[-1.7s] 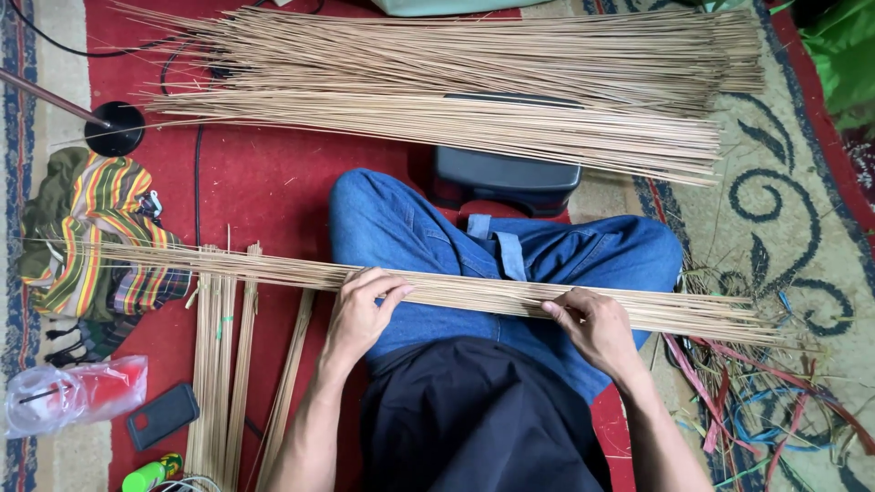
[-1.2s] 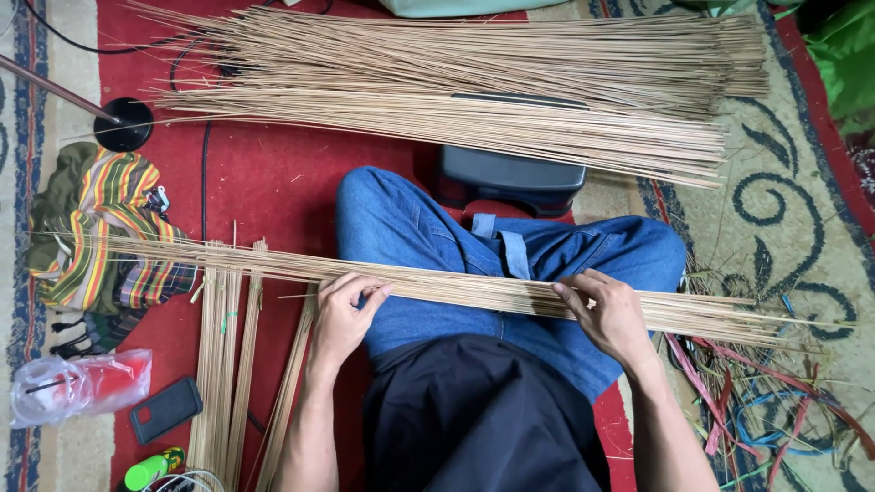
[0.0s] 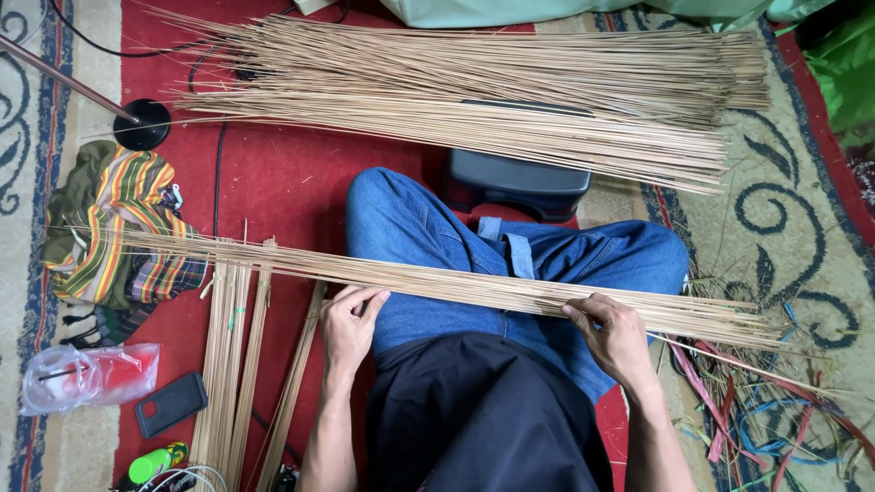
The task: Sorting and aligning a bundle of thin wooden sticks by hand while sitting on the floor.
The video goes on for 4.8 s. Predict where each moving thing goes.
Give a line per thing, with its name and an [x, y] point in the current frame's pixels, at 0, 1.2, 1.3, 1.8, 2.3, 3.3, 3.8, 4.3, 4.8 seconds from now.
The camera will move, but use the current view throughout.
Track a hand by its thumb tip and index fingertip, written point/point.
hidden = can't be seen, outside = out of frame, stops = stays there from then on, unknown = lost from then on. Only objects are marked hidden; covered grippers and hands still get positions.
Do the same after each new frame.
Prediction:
single thin wooden stick: [588, 313] [614, 330] [616, 332] [573, 327] [552, 338] [517, 310] [509, 306] hidden hidden
left hand: [388, 293]/[388, 293] [365, 300]/[370, 300] [365, 299]/[368, 298] [457, 313]/[441, 304] [490, 329]/[488, 325] [451, 305]/[453, 302] [487, 300]/[486, 302] [492, 299]/[495, 293] [497, 284]/[498, 284]
right hand: [564, 308]/[562, 308] [574, 312]/[572, 311] [571, 314]/[569, 313] [558, 325]/[553, 321] [525, 336]/[520, 337] [549, 318]/[544, 313] [541, 313]/[535, 309] [560, 305]/[556, 301] [570, 298]/[571, 292]

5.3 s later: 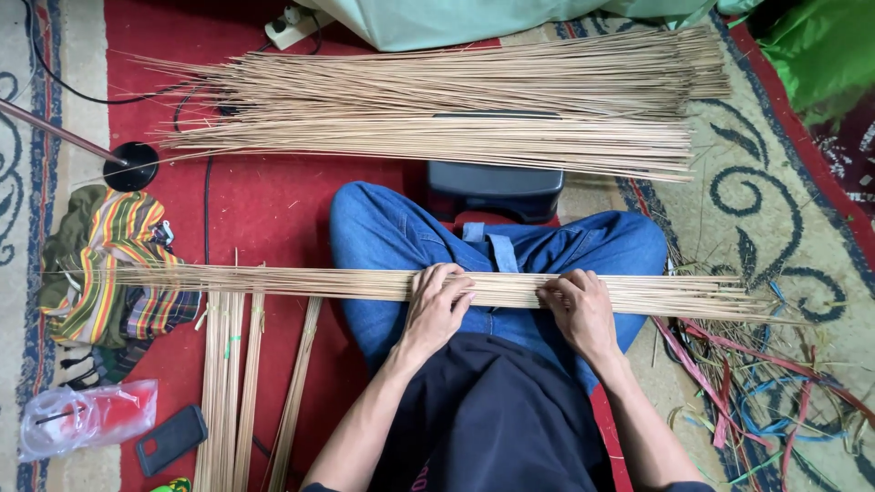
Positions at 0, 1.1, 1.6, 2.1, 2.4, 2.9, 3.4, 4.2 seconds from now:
slim bundle of thin wooden sticks: [421, 286] [434, 304] [434, 304] [434, 304] [425, 296] [415, 293] stops
single thin wooden stick: hidden [441, 182] [462, 215] [509, 270] [541, 295] [532, 303] [535, 300] [555, 306]
left hand: [475, 293]/[473, 286] [432, 210]/[447, 176] [453, 216]/[442, 215] [443, 272]/[440, 270] [388, 286]/[390, 287] [387, 296]/[391, 301] [380, 306]/[382, 310] [355, 318]/[356, 314]
right hand: [539, 294]/[547, 290] [514, 191]/[514, 190] [548, 221]/[558, 222] [531, 272]/[549, 280] [555, 292]/[566, 298] [556, 307]/[553, 307] [581, 304]/[577, 302] [583, 314]/[579, 316]

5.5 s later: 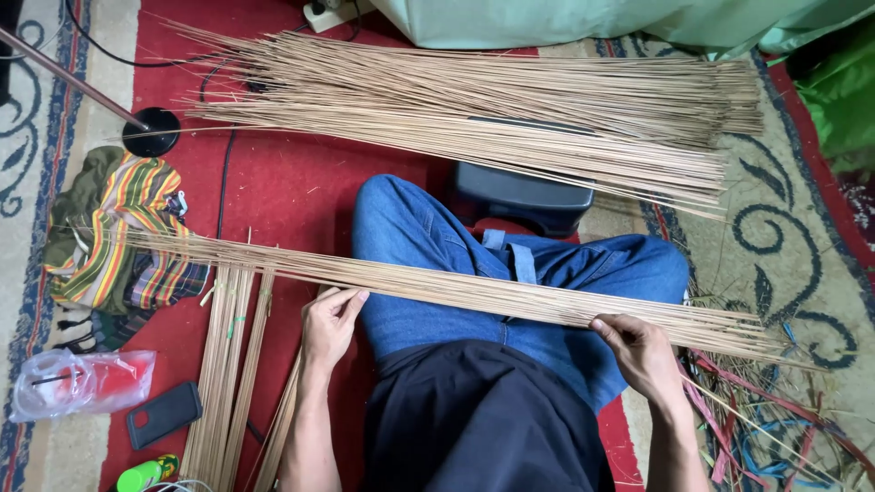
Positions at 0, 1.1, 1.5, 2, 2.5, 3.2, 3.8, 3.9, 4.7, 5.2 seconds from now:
slim bundle of thin wooden sticks: [432, 286] [434, 290] [439, 288] [443, 288] [439, 291] [445, 293] [452, 291] stops
single thin wooden stick: hidden hidden hidden hidden hidden hidden hidden hidden [461, 169] [481, 182]
left hand: [366, 295]/[363, 287] [491, 302]/[486, 297] [444, 291]/[443, 290] [437, 284]/[435, 279] [437, 282]/[442, 278] [461, 298]/[459, 290] [479, 226]/[479, 214] [483, 208]/[485, 189] [475, 178]/[479, 165] [453, 179]/[452, 175]
right hand: [595, 329]/[595, 323] [540, 315]/[539, 312] [562, 307]/[561, 305] [544, 294]/[546, 291] [541, 302]/[542, 300] [548, 306]/[547, 301] [551, 243]/[555, 234] [555, 215]/[557, 207] [551, 189]/[555, 185] [599, 211]/[606, 208]

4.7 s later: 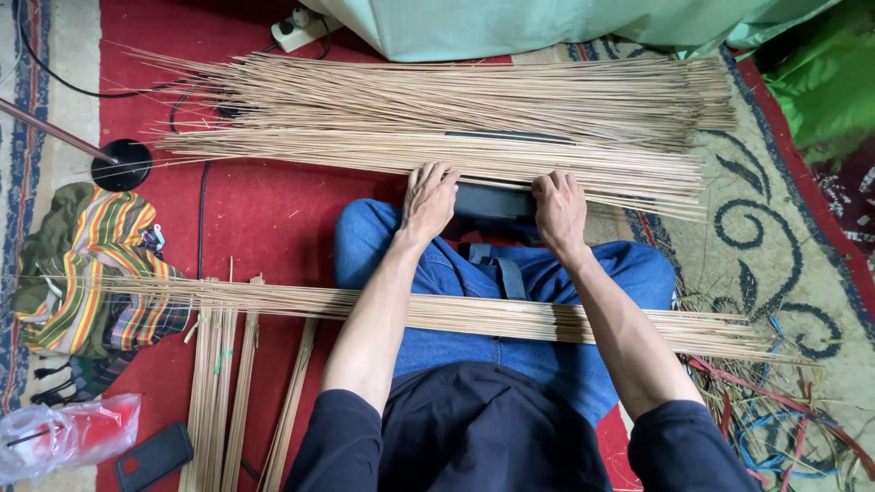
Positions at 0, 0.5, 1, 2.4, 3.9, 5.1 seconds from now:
single thin wooden stick: [440, 179] [461, 192] [496, 275] [505, 315] [553, 282] [552, 282]
left hand: [455, 187]/[458, 174] [433, 190]/[431, 187] [426, 271]/[423, 263] [378, 317]/[390, 303] [333, 339]/[358, 299] [327, 336]/[344, 304]
right hand: [532, 195]/[535, 191] [580, 214]/[586, 211] [536, 281]/[544, 288] [575, 334]/[575, 329] [612, 315]/[608, 313] [609, 316]/[604, 311]

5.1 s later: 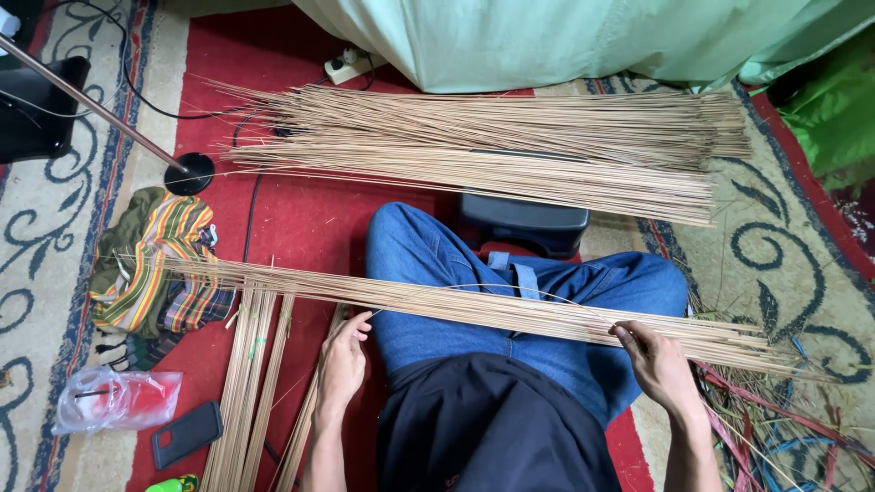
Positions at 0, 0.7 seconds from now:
left hand: [350, 343]/[368, 315] [364, 330]/[368, 313]

